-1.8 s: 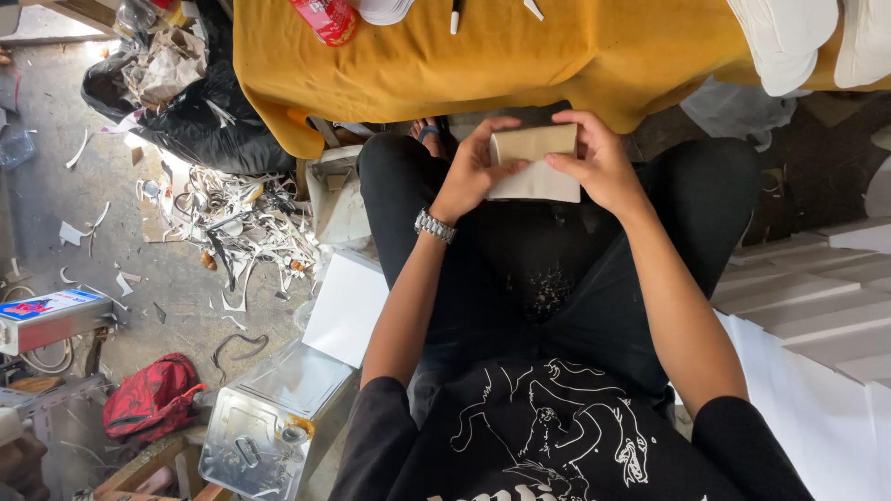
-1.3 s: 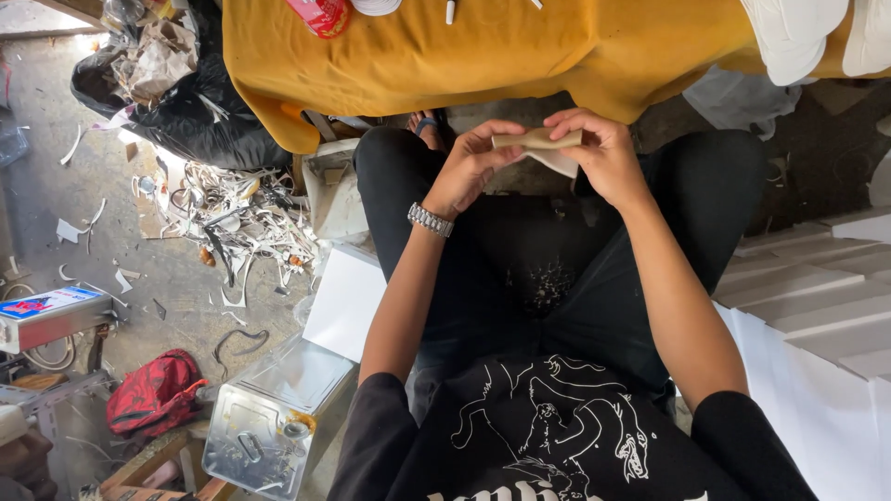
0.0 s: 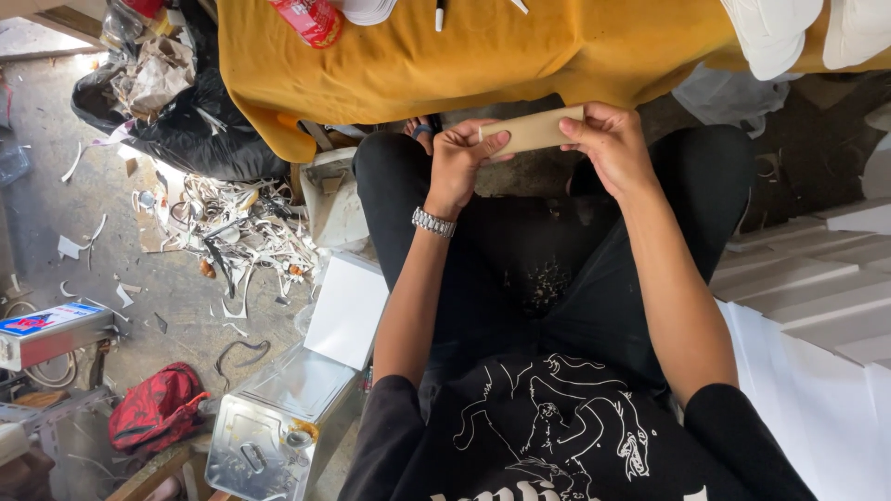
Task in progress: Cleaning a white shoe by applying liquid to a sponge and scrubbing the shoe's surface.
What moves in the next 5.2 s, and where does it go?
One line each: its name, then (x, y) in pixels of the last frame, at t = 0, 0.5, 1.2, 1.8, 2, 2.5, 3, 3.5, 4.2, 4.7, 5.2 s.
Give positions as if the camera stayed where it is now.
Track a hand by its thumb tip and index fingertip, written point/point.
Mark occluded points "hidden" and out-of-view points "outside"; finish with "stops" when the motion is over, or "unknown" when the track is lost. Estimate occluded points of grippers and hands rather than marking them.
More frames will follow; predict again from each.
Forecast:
beige sponge: (532, 131) (533, 142) (514, 160) (535, 138) (535, 139) (544, 142) (538, 145) (528, 149) (572, 135) (561, 171) (570, 151)
plastic bottle with red label: (308, 18) (308, 18) (308, 18) (308, 18) (308, 18) (308, 18) (308, 18) (308, 18) (308, 18) (296, 14) (452, 164)
left hand: (509, 133)/(505, 124) (508, 134)/(524, 122) (516, 157)/(509, 149) (538, 143)/(532, 125) (532, 145)/(527, 136) (553, 161)/(547, 135) (540, 155)/(535, 119) (525, 147)/(501, 136) (352, 50)/(259, 51) outside (464, 177)/(474, 136)
right hand: (557, 122)/(558, 116) (555, 127)/(545, 120) (516, 158)/(521, 146) (541, 131)/(542, 131) (543, 129)/(550, 99) (551, 123)/(544, 129) (548, 123)/(545, 132) (518, 148)/(517, 136) (573, 131)/(570, 119) (560, 169)/(561, 162) (570, 144)/(576, 126)

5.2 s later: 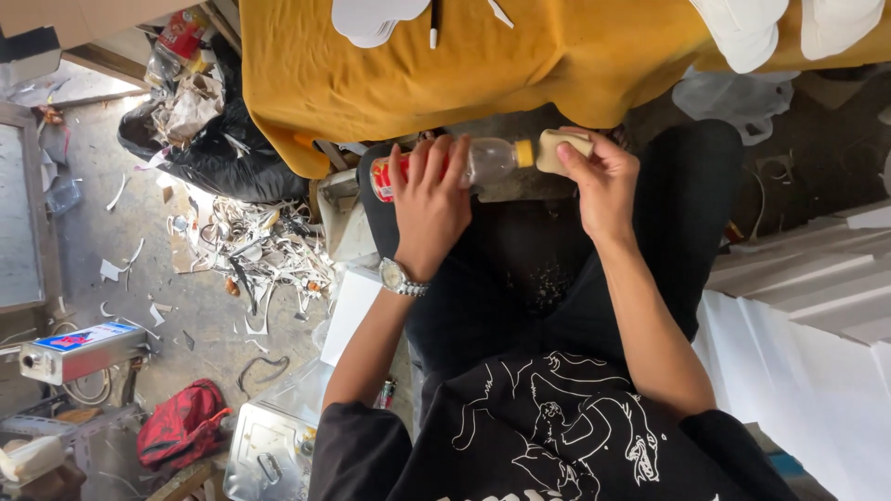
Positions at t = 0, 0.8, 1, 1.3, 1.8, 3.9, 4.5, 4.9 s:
beige sponge: (561, 150) (552, 168) (554, 167) (553, 168) (553, 170) (572, 153) stops
plastic bottle with red label: (448, 166) (461, 170) (462, 162) (463, 170) (462, 162) hidden (276, 7) hidden
left hand: (461, 178)/(467, 138) (482, 169)/(492, 150) (486, 163)/(490, 147) (483, 167)/(488, 151) (473, 166)/(488, 143) unknown
right hand: (560, 143)/(565, 127) (546, 164)/(548, 148) (547, 162)/(549, 148) (549, 162)/(551, 147) (547, 163)/(550, 147) (574, 141)/(575, 136) stops

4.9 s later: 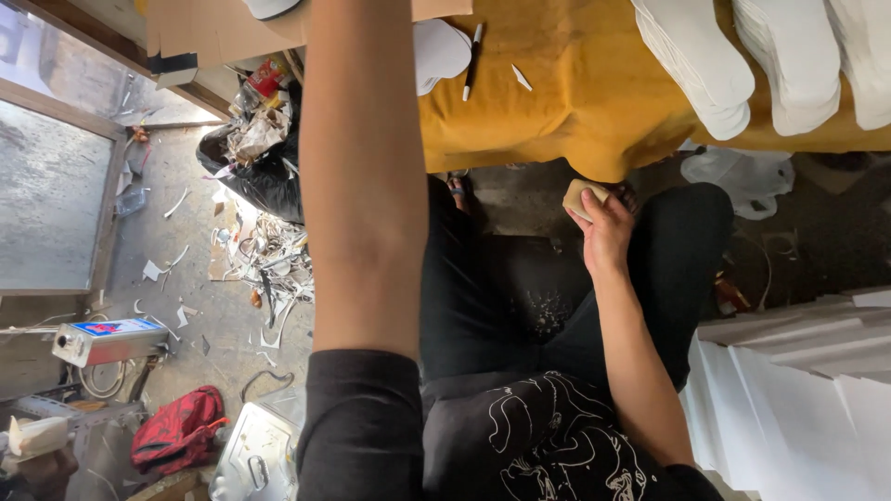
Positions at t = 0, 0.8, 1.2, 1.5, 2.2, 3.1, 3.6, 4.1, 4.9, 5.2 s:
beige sponge: (583, 198) (537, 224) (518, 216) (511, 214) (520, 291) (464, 258) (493, 287) (475, 259) (470, 263) (550, 212)
white velcro-strap shoe: hidden (459, 295) (453, 296) (458, 286) (474, 305) (471, 285) (462, 275) (449, 268) (459, 274) (458, 270)
left hand: outside (401, 316)/(403, 299) (438, 347)/(436, 359) (446, 311)/(452, 311) (430, 330)/(454, 316) (405, 294)/(452, 294) (388, 281)/(436, 283) (364, 289)/(422, 275) (378, 294)/(445, 282) (373, 295)/(437, 279)
right hand: (586, 185)/(588, 183) (543, 220)/(533, 211) (520, 212)/(517, 204) (512, 207)/(510, 201) (515, 294)/(514, 278) (470, 251)/(459, 249) (482, 285)/(481, 276) (464, 255)/(465, 246) (461, 257)/(463, 251) (536, 198)/(555, 210)

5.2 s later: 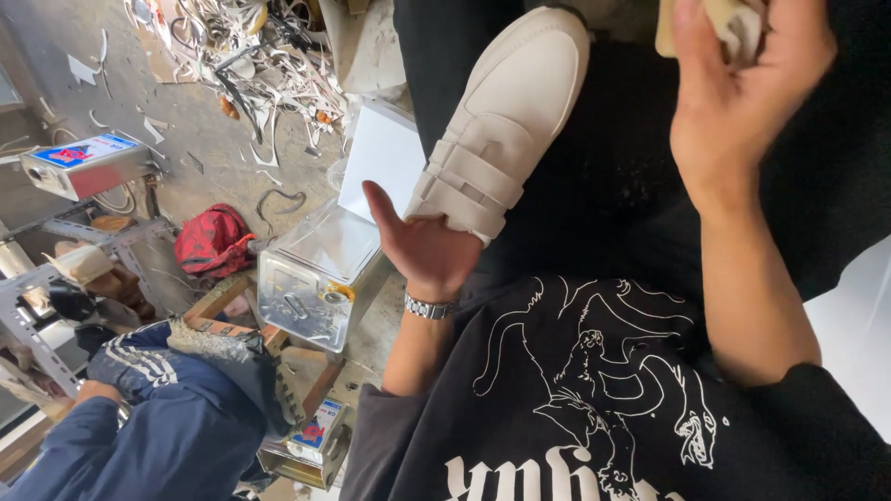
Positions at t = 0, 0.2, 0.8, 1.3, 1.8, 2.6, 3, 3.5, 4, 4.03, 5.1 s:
beige sponge: (713, 28) (553, 145) (539, 158) (506, 101) (548, 8) (502, 171) (546, 108) (607, 134) (611, 97) (631, 81) (549, 263)
white velcro-strap shoe: (497, 128) (494, 128) (470, 160) (463, 160) (484, 159) (485, 186) (491, 190) (505, 180) (506, 189) (513, 191) (525, 229)
left hand: (366, 187)/(463, 137) (353, 171)/(452, 167) (373, 216)/(438, 183) (405, 222)/(448, 179) (436, 224)/(464, 180) (512, 232)/(525, 190) (511, 242)/(517, 192) (498, 235)/(511, 186) (544, 252)/(532, 199) (549, 258)/(539, 226) (627, 290)/(592, 219)
right hand: outside/(724, 20) (530, 123)/(540, 118) (520, 145)/(532, 137) (482, 91)/(499, 85) outside (522, 150)/(492, 154) (547, 99)/(532, 91) (588, 125)/(591, 108) (589, 82)/(594, 71) (611, 70)/(619, 59) (559, 233)/(529, 243)

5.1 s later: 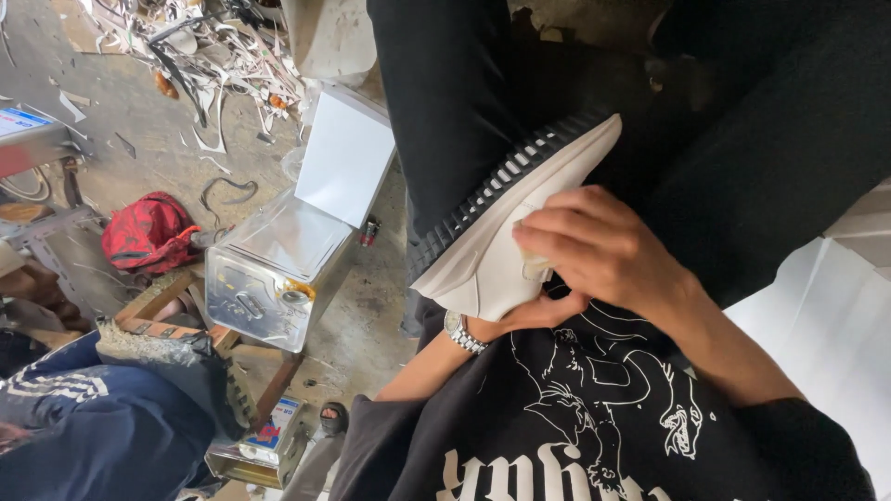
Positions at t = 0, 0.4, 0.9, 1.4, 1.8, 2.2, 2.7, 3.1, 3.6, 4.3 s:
beige sponge: (535, 259) (549, 219) (522, 263) (547, 226) (541, 213) (551, 212) (611, 193) (639, 123) (579, 220) (531, 57)
white velcro-strap shoe: (504, 223) (501, 232) (499, 227) (498, 208) (494, 209) (493, 200) (490, 199) (497, 213) (496, 199) (451, 147)
left hand: (605, 285)/(571, 213) (605, 286)/(571, 239) (575, 289)/(561, 240) (575, 288)/(557, 202) (574, 281)/(556, 194) (568, 275)/(548, 187) (520, 275)/(548, 273) (568, 280)/(530, 244) (557, 287)/(537, 213) (338, 207)/(404, 161)
right hand: (545, 228)/(514, 238) (562, 189)/(533, 204) (524, 257)/(512, 255) (538, 204)/(527, 203) (542, 191)/(530, 187) (544, 189)/(535, 188) (579, 190)/(592, 172) (613, 102)/(632, 98) (555, 209)/(568, 191) (506, 41)/(522, 21)

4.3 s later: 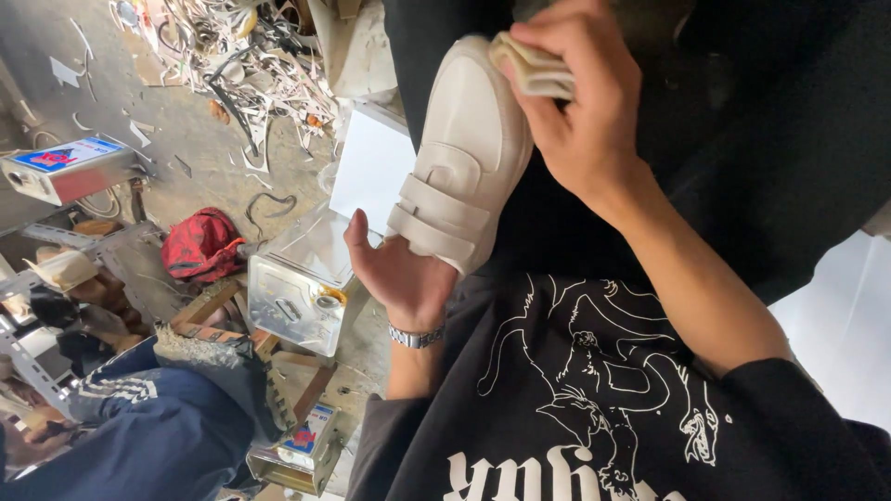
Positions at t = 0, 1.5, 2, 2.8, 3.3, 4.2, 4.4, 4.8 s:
beige sponge: (530, 68) (478, 206) (464, 192) (487, 199) (510, 249) (501, 237) (486, 227) (490, 235)
white velcro-strap shoe: (464, 156) (440, 153) (457, 148) (480, 152) (500, 157) (501, 163) (510, 160) (503, 160)
left hand: (359, 214)/(420, 170) (328, 199)/(400, 162) (354, 205)/(421, 161) (386, 220)/(448, 178) (413, 228)/(477, 184) (387, 222)/(473, 182) (397, 224)/(476, 182) (387, 217)/(465, 182)
right hand: (506, 55)/(519, 36) (481, 197)/(467, 196) (457, 173)/(439, 172) (483, 181)/(463, 180) (501, 233)/(487, 229) (493, 213)/(476, 211) (482, 205)/(459, 203) (494, 208)/(463, 209)

